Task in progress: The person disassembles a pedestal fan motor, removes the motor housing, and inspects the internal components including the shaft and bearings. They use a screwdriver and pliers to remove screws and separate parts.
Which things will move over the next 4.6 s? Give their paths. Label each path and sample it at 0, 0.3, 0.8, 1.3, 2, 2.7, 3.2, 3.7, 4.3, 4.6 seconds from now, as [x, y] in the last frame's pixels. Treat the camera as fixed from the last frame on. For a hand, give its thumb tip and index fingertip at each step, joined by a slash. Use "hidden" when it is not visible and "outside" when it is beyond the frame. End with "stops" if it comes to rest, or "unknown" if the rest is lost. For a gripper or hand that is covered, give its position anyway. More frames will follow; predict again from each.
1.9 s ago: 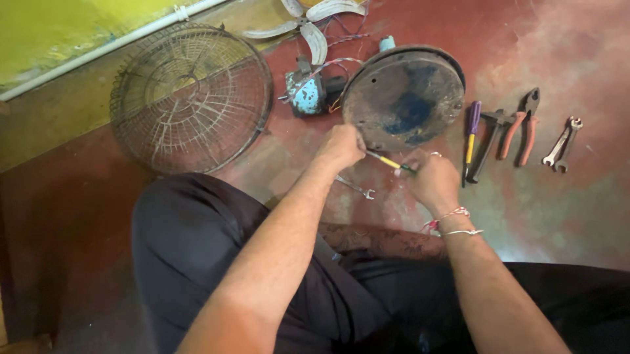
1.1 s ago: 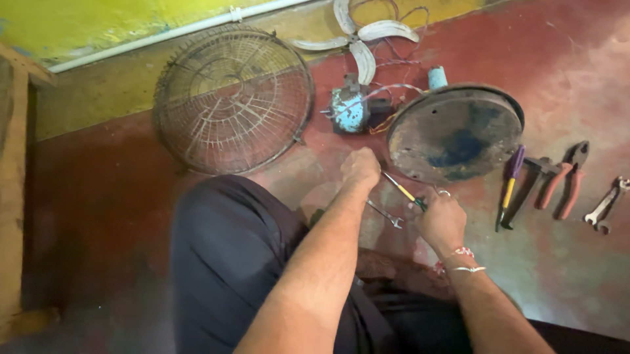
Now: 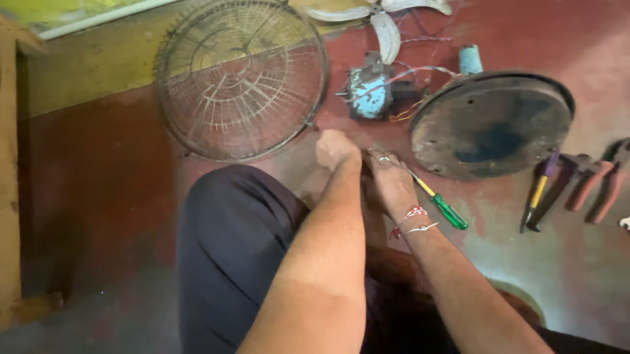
red-handled pliers: [604, 177] [604, 177] [604, 177] [604, 177] [617, 185] [598, 234] [561, 223] [566, 218] [582, 229] [583, 231]
left hand: [339, 135]/[340, 138] [348, 127]/[347, 124] [465, 186]/[467, 172] [501, 221]/[517, 198] [528, 228]/[553, 197] [468, 197]/[510, 165] [473, 177]/[510, 153] [477, 136]/[527, 105] [526, 124]/[560, 104] [518, 117]/[557, 95]
right hand: [365, 176]/[366, 153] [416, 191]/[418, 175] [537, 194]/[544, 192] [575, 196]/[589, 198] [578, 183]/[595, 184] [568, 206]/[543, 216] [533, 226]/[519, 213] [538, 219]/[522, 206] [552, 206]/[531, 208] [552, 204]/[528, 215]

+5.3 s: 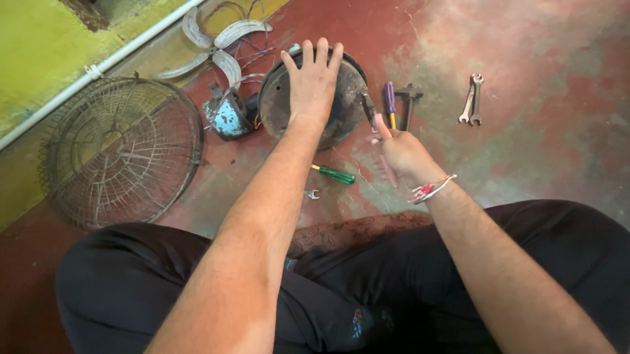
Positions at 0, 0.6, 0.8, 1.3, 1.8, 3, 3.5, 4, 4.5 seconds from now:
red-handled pliers: [379, 136] [378, 139] [377, 138] [377, 135] [390, 126] [381, 129] [380, 132] [381, 134] [382, 127]
right hand: [375, 126]/[370, 141] [378, 127]/[369, 146] [375, 131]/[365, 142] [378, 121]/[367, 140] [380, 135]/[393, 129] [374, 139]/[379, 136] [375, 121]/[370, 138] [375, 132]/[371, 138] [377, 130]/[381, 139]

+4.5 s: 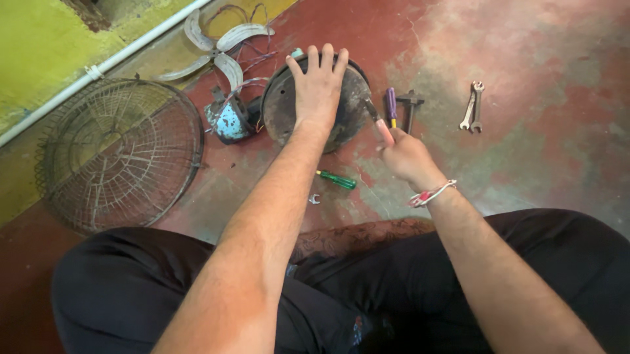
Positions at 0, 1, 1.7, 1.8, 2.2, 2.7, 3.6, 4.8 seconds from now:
red-handled pliers: [386, 134] [398, 128] [384, 139] [382, 139] [387, 130] [405, 120] [426, 132] [421, 133]
right hand: [381, 136]/[384, 145] [387, 140]/[399, 135] [377, 130]/[370, 140] [379, 130]/[372, 142] [383, 145]/[389, 138] [395, 126]/[397, 130] [397, 121]/[409, 111] [364, 104]/[373, 107]

